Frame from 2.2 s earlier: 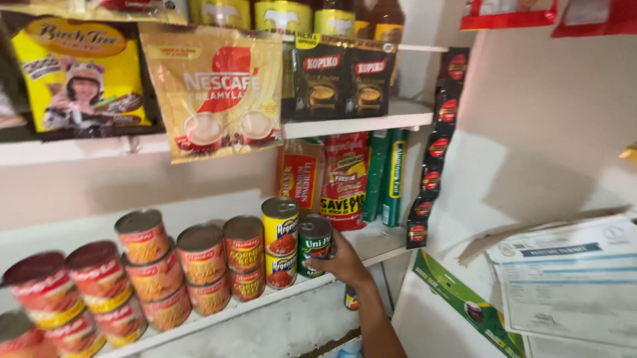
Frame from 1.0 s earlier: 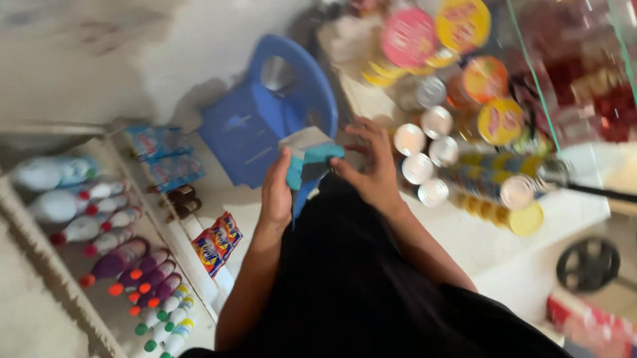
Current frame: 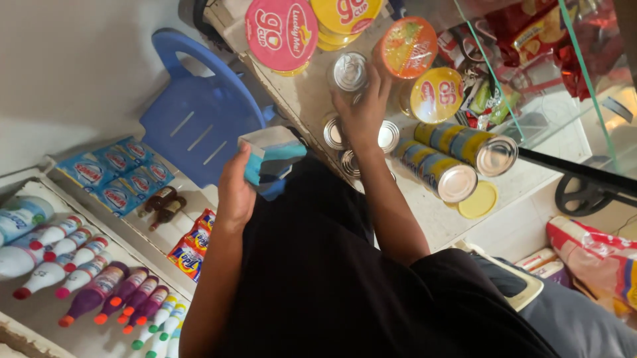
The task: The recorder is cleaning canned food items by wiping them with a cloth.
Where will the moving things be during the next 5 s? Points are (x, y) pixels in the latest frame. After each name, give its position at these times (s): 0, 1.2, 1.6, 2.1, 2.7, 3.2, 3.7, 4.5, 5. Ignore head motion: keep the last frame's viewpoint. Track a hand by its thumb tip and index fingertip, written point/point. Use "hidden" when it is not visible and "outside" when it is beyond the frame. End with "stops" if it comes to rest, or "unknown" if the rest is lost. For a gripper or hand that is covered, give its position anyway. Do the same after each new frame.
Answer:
white Uni-Pak mackerel can: (348, 75) (321, 136) (167, 287) outside outside outside outside outside outside
teal and grey striped cloth: (271, 159) (188, 201) (114, 310) outside outside outside outside outside outside
left hand: (241, 150)/(261, 144) (202, 229)/(129, 213) (85, 328)/(75, 291) outside outside outside outside outside outside
right hand: (333, 93)/(367, 65) (293, 169)/(331, 106) (153, 357)/(74, 302) outside outside outside outside outside outside

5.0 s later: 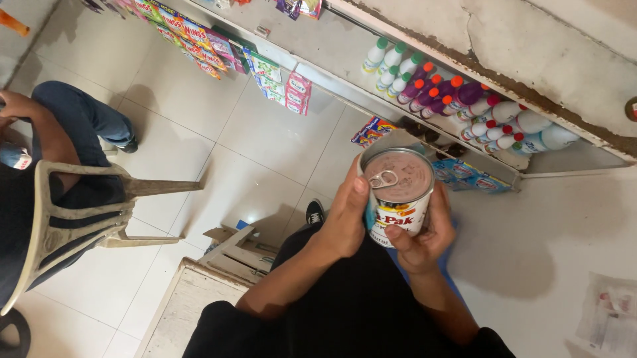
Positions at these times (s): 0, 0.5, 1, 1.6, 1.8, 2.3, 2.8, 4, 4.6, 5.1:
white Uni-Pak mackerel can: (398, 194) (415, 189) (417, 205) (413, 172) (408, 160) (417, 166) (395, 189) (408, 191) (397, 194) (413, 194)
teal and grey striped cloth: (369, 211) (389, 205) (391, 224) (388, 167) (379, 155) (386, 168) (367, 200) (384, 195) (372, 181) (378, 186)
left hand: (365, 181)/(386, 138) (395, 194)/(392, 140) (404, 213)/(405, 150) (405, 192)/(386, 124) (392, 173)/(381, 112) (380, 178)/(388, 124) (384, 222)/(362, 132) (377, 191)/(394, 149) (357, 189)/(385, 152) (367, 190)/(398, 165)
right hand: (382, 227)/(423, 174) (395, 220)/(441, 172) (396, 238)/(434, 190) (396, 205)/(410, 172) (379, 203)/(407, 161) (398, 204)/(434, 160) (386, 233)/(412, 180) (396, 228)/(429, 185) (376, 232)/(415, 181) (392, 230)/(436, 184)

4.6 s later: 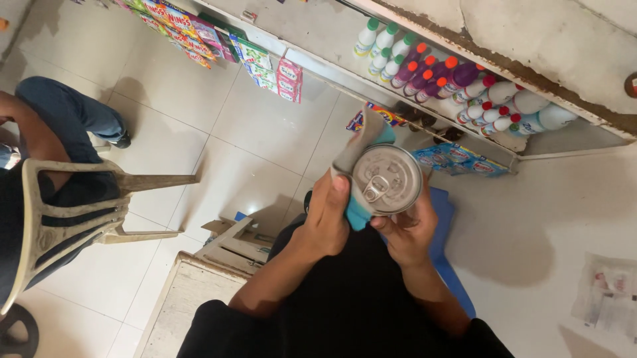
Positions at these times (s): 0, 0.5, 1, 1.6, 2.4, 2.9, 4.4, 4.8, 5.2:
white Uni-Pak mackerel can: (386, 181) (403, 180) (400, 185) (392, 178) (394, 179) (399, 186) (392, 185) (392, 177) (384, 185)
teal and grey striped cloth: (356, 169) (364, 174) (362, 177) (363, 167) (378, 171) (390, 177) (365, 184) (358, 169) (376, 154)
left hand: (340, 179)/(369, 138) (353, 179)/(385, 151) (353, 177)/(383, 144) (358, 190)/(370, 138) (366, 204)/(388, 181) (378, 208)/(397, 187) (352, 176)/(379, 165) (342, 166)/(371, 154) (368, 171)/(376, 142)
right hand: (366, 221)/(405, 167) (382, 218)/(427, 169) (384, 224)/(421, 171) (373, 224)/(404, 168) (373, 218)/(399, 175) (379, 221)/(396, 183) (382, 209)/(404, 169) (379, 202)/(409, 162) (360, 209)/(394, 164)

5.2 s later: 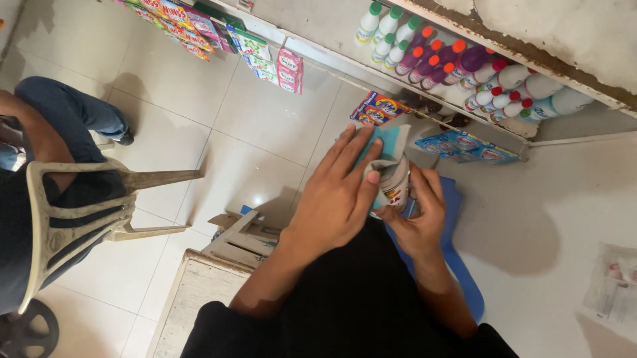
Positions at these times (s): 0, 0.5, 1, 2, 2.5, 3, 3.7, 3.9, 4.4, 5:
white Uni-Pak mackerel can: (392, 183) (391, 190) (399, 189) (411, 169) (401, 163) (409, 173) (372, 185) (392, 178) (369, 183) (368, 196)
teal and grey striped cloth: (384, 154) (379, 156) (394, 162) (405, 158) (398, 167) (333, 166) (338, 192) (359, 196) (342, 163) (363, 154)
left hand: (375, 174)/(383, 141) (380, 192)/(392, 158) (391, 195)/(400, 165) (403, 182)/(408, 152) (380, 190)/(396, 167) (315, 151)/(328, 164) (315, 162)/(369, 139) (360, 179)/(371, 138) (311, 174)/(340, 121) (314, 187)/(354, 142)
right hand: (368, 209)/(402, 161) (366, 203)/(395, 159) (375, 201)/(403, 160) (391, 188)/(418, 153) (385, 188)/(412, 153) (398, 200)/(425, 155) (370, 222)/(386, 175) (392, 208)/(403, 162) (359, 220)/(383, 170) (360, 235)/(378, 185)

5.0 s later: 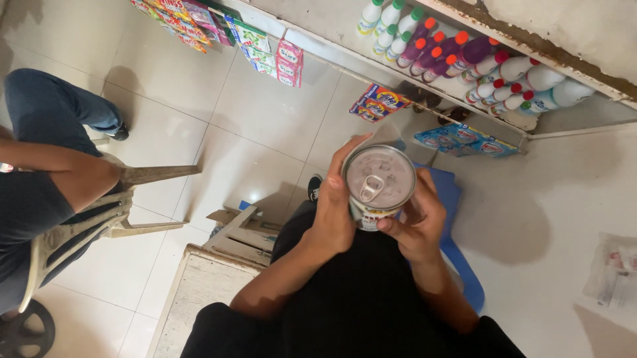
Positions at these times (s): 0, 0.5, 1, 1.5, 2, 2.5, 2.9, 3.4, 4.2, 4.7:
white Uni-Pak mackerel can: (378, 186) (374, 181) (385, 172) (419, 148) (415, 153) (404, 131) (409, 153) (406, 159) (391, 192) (391, 197)
teal and grey striped cloth: (378, 141) (380, 134) (392, 121) (396, 139) (391, 163) (380, 140) (396, 162) (395, 173) (369, 202) (362, 184)
left hand: (330, 175)/(367, 131) (321, 171)/(357, 140) (336, 165)/(353, 152) (408, 151)/(395, 105) (414, 186)/(410, 110) (364, 116)/(395, 91) (385, 136)/(402, 96) (379, 154)/(399, 112) (354, 192)/(385, 149) (346, 180)/(382, 148)
right hand: (371, 225)/(388, 175) (369, 223)/(380, 174) (383, 209)/(393, 161) (427, 178)/(428, 136) (421, 190)/(426, 138) (388, 174)/(419, 122) (416, 180)/(420, 132) (412, 191)/(422, 141) (414, 219)/(404, 169) (434, 204)/(402, 169)

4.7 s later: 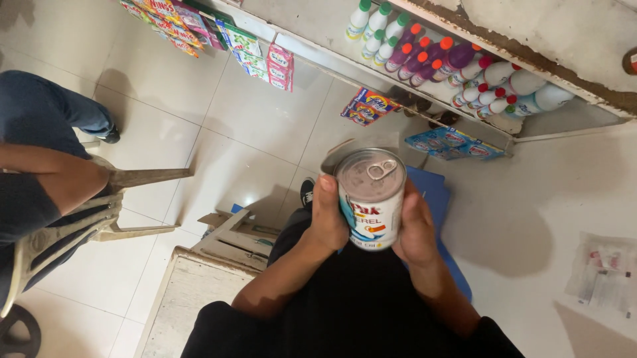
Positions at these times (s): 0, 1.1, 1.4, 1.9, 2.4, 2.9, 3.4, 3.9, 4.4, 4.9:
white Uni-Pak mackerel can: (371, 197) (377, 196) (375, 202) (373, 203) (366, 190) (366, 180) (359, 187) (369, 176) (377, 150) (369, 155)
teal and grey striped cloth: (339, 184) (340, 186) (340, 180) (339, 185) (335, 188) (343, 190) (324, 187) (333, 156) (342, 147) (343, 152)
left hand: (322, 179)/(359, 148) (325, 188)/(363, 151) (324, 183)/(377, 159) (322, 176)/(370, 165) (310, 171)/(361, 187) (324, 184)/(342, 137) (296, 180)/(328, 131) (301, 148)/(346, 111) (322, 120)/(360, 119) (324, 143)/(342, 141)
right hand: (412, 204)/(382, 170) (379, 235)/(396, 177) (393, 231)/(393, 175) (376, 247)/(394, 185) (348, 236)/(377, 173) (347, 224)/(378, 168) (345, 238)/(369, 173) (371, 220)/(378, 153) (368, 196)/(384, 131) (342, 194)/(374, 143)

